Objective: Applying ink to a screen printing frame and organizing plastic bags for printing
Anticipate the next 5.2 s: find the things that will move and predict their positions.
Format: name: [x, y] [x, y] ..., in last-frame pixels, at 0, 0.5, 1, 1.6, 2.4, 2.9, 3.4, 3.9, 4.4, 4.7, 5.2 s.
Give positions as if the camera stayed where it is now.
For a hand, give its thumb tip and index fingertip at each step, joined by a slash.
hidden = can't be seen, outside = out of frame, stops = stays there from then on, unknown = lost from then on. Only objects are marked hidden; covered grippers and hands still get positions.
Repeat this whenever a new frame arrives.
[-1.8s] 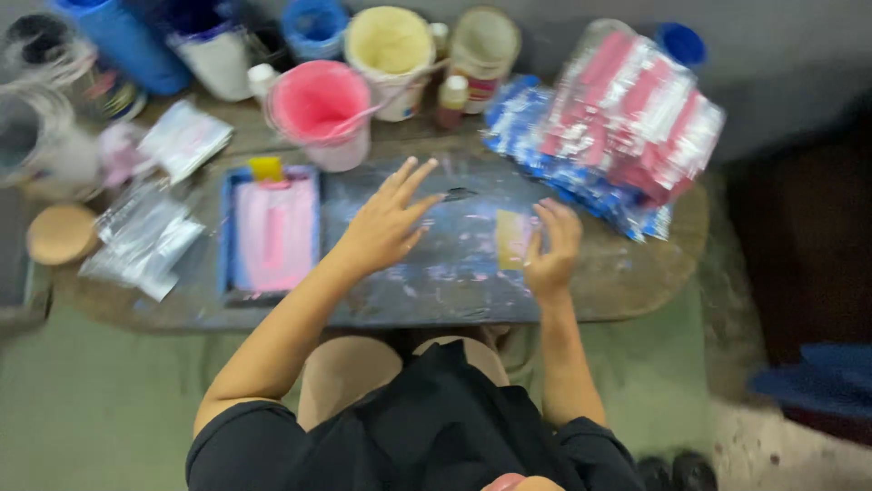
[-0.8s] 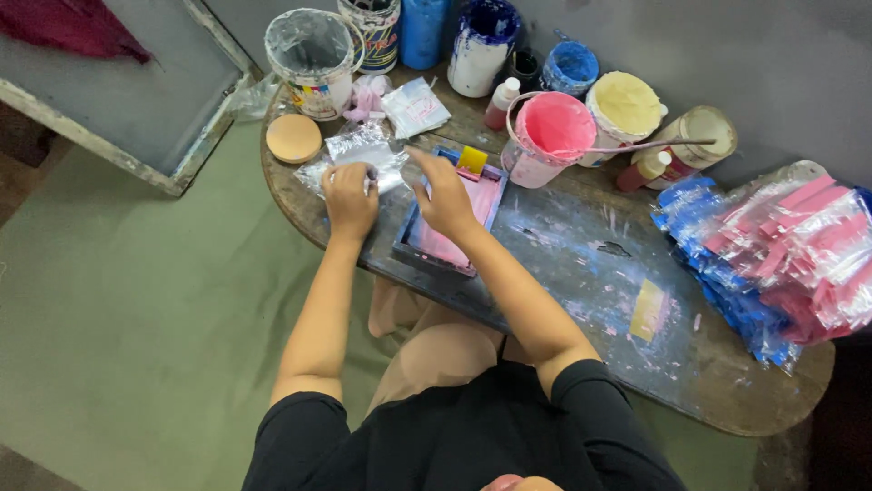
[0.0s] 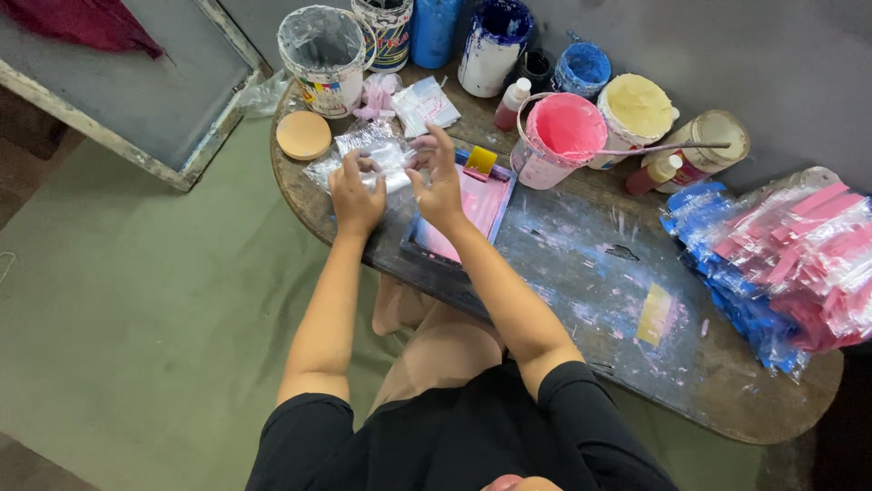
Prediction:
clear plastic bag strip: [388, 164] [389, 170] [387, 168] [380, 163] [406, 220] [480, 272] [574, 309] [579, 294] [572, 287] stops
left hand: [383, 178]/[368, 157] [379, 182]/[378, 171] [379, 174]/[375, 170] [380, 177]/[376, 172] [371, 169]/[368, 166] [407, 213]/[416, 205] [505, 259]/[523, 233] [528, 279]/[540, 260] [536, 299]/[535, 271] [532, 295]/[534, 269] [528, 294]/[532, 262]
right hand: [406, 167]/[429, 123] [421, 193]/[401, 149] [406, 182]/[404, 155] [397, 169]/[398, 169] [452, 276]/[454, 275] [560, 336]/[562, 337] [649, 338]/[682, 335] [631, 331]/[647, 317] [629, 339]/[636, 333] [630, 340]/[641, 337] [634, 332]/[639, 320]

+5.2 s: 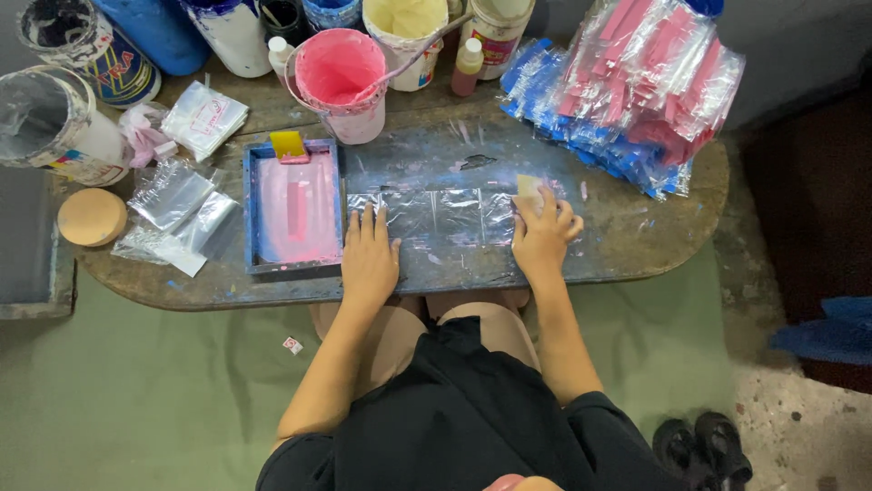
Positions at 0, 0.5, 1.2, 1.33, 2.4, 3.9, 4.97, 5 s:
left hand: [397, 244]/[382, 212] [398, 247]/[372, 212] [398, 247]/[379, 214] [398, 247]/[378, 214] [395, 254]/[377, 221] [370, 257]/[353, 241] [247, 266]/[238, 241] [247, 265]/[240, 240]
right hand: [518, 218]/[516, 206] [519, 218]/[521, 205] [520, 220]/[516, 196] [520, 220]/[519, 195] [521, 215]/[517, 195] [520, 213]/[523, 190] [352, 219]/[351, 210] [350, 219]/[349, 211]

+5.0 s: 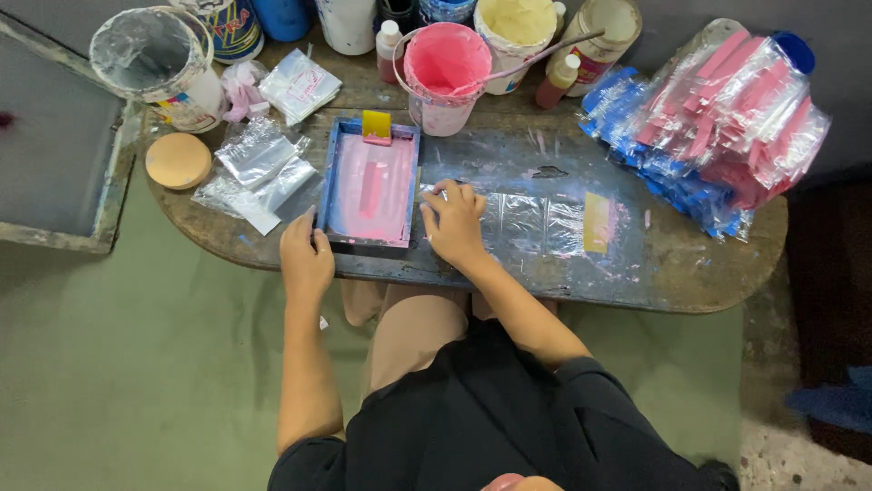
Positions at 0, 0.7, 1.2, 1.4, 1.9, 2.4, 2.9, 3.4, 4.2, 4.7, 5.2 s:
blue screen printing frame: [371, 184] [408, 203] [530, 229] [550, 232] [582, 234] [577, 234] [573, 234] stops
yellow squeegee: [376, 127] [401, 138] [531, 170] [553, 174] [590, 176] [584, 178] [579, 178] [582, 177] [575, 176] stops
long ink stirring stick: [527, 63] [527, 63] [527, 63] [527, 63] [527, 63] [527, 63] [527, 63] [527, 63] [527, 63] [532, 65] [508, 101]
left hand: [317, 233]/[314, 208] [365, 257]/[362, 230] [485, 277]/[483, 249] [508, 275]/[505, 249] [540, 276]/[539, 250] [537, 279]/[534, 252] [533, 278]/[531, 251] [535, 279]/[536, 241] [524, 252]/[524, 228] [460, 131]/[403, 87] [475, 125]/[416, 71]
right hand: [422, 209]/[422, 201] [454, 224]/[458, 206] [568, 259]/[573, 242] [587, 261]/[592, 246] [616, 267]/[621, 253] [613, 267]/[617, 252] [609, 267]/[612, 253] [607, 267]/[618, 246] [623, 213]/[628, 206] [550, 64]/[558, 39] [528, 94]/[520, 96]

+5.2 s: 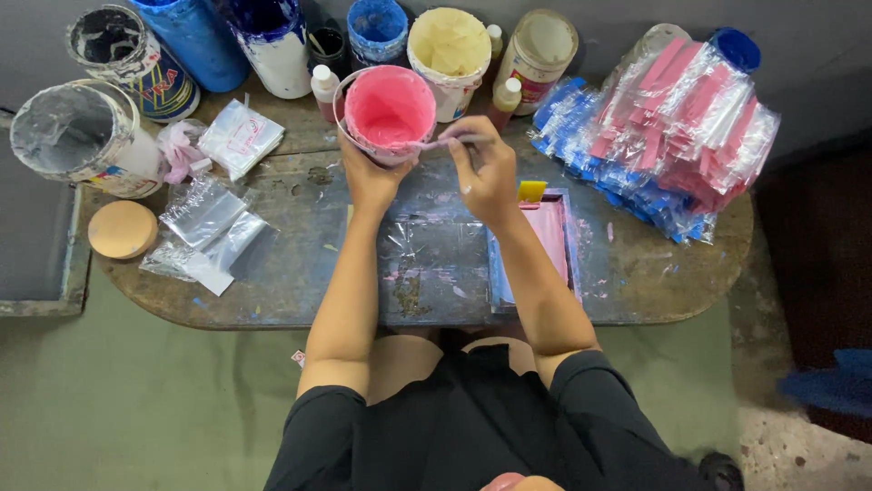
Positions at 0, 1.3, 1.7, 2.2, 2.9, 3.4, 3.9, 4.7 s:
pink ink bucket: [390, 117] [427, 147] [425, 140] [423, 136] [424, 136] [427, 137] [432, 139] [421, 129]
long ink stirring stick: [433, 143] [502, 172] [507, 158] [518, 151] [507, 166] [508, 181] [540, 182] [642, 255]
left hand: [417, 159]/[347, 114] [429, 176]/[392, 116] [429, 176]/[388, 114] [431, 176]/[384, 111] [431, 175]/[385, 110] [434, 177]/[389, 111] [440, 175]/[395, 113] [434, 173]/[380, 113]
right hand: [452, 134]/[445, 137] [539, 169]/[541, 178] [574, 166]/[576, 171] [587, 163]/[589, 167] [566, 180]/[569, 177] [569, 192]/[573, 190] [609, 204]/[611, 202] [700, 267]/[702, 269]

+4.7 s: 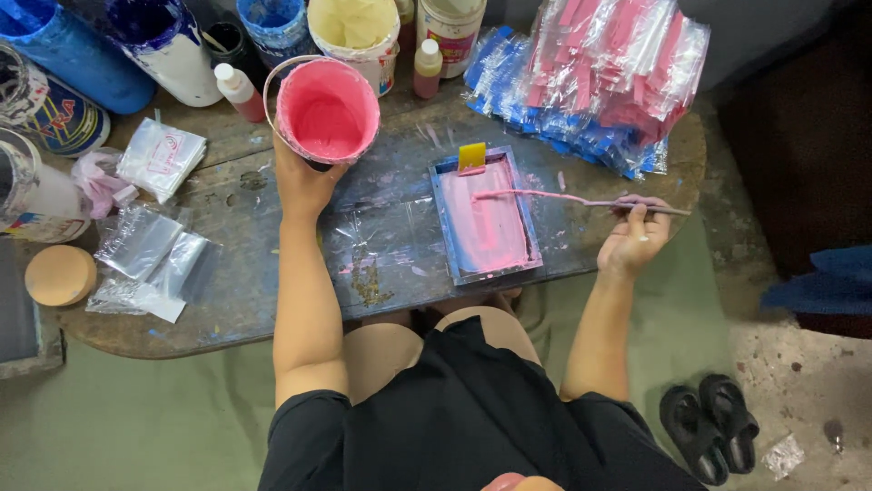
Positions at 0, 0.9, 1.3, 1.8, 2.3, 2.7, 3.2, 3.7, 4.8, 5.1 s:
yellow squeegee: [471, 157] [471, 157] [471, 157] [471, 157] [472, 169] [480, 164] [468, 183] [471, 218] [481, 175] [492, 216]
pink ink bucket: [327, 113] [360, 131] [370, 133] [292, 103] stops
long ink stirring stick: [580, 200] [591, 184] [472, 147] [344, 76] stops
left hand: [358, 157]/[284, 104] [371, 162]/[313, 110] [378, 166]/[327, 113] [343, 138]/[257, 111] [341, 148]/[253, 135] [433, 253]/[411, 200] [457, 274]/[436, 201] [457, 274]/[441, 206] [456, 273]/[438, 217] [458, 271]/[437, 217]
right hand: [644, 201]/[646, 203] [668, 199]/[669, 201] [549, 152]/[552, 153] [469, 127]/[459, 121] [478, 166]/[476, 166] [485, 168]/[485, 168] [474, 184]/[468, 185] [486, 220]/[474, 218] [497, 174]/[484, 178] [512, 217]/[495, 214]

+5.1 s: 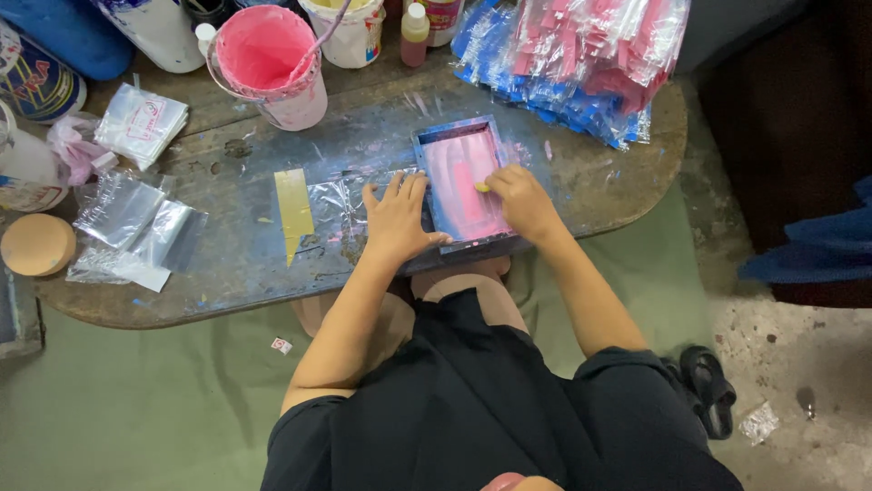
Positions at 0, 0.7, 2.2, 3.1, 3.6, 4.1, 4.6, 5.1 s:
blue screen printing frame: [466, 185] [466, 185] [466, 185] [470, 185] [473, 184] [475, 183] [485, 178] [500, 170]
yellow squeegee: [482, 188] [474, 214] [451, 125] [451, 125] [458, 124] [461, 122] [469, 117] [484, 110]
clear plastic bag strip: [354, 199] [354, 199] [354, 199] [383, 196] [384, 196] [385, 195] [381, 196] [370, 200]
left hand: [448, 242]/[426, 186] [448, 241]/[427, 189] [438, 235]/[416, 184] [344, 220]/[333, 189] [342, 220]/[332, 188] [342, 220]/[331, 188] [339, 220]/[329, 189] [332, 219]/[322, 196]
right hand: [502, 189]/[485, 186] [483, 211]/[480, 207] [485, 231]/[487, 217] [449, 253]/[459, 243] [453, 252]/[466, 243] [457, 253]/[471, 243] [476, 249]/[486, 236] [489, 241]/[503, 229]

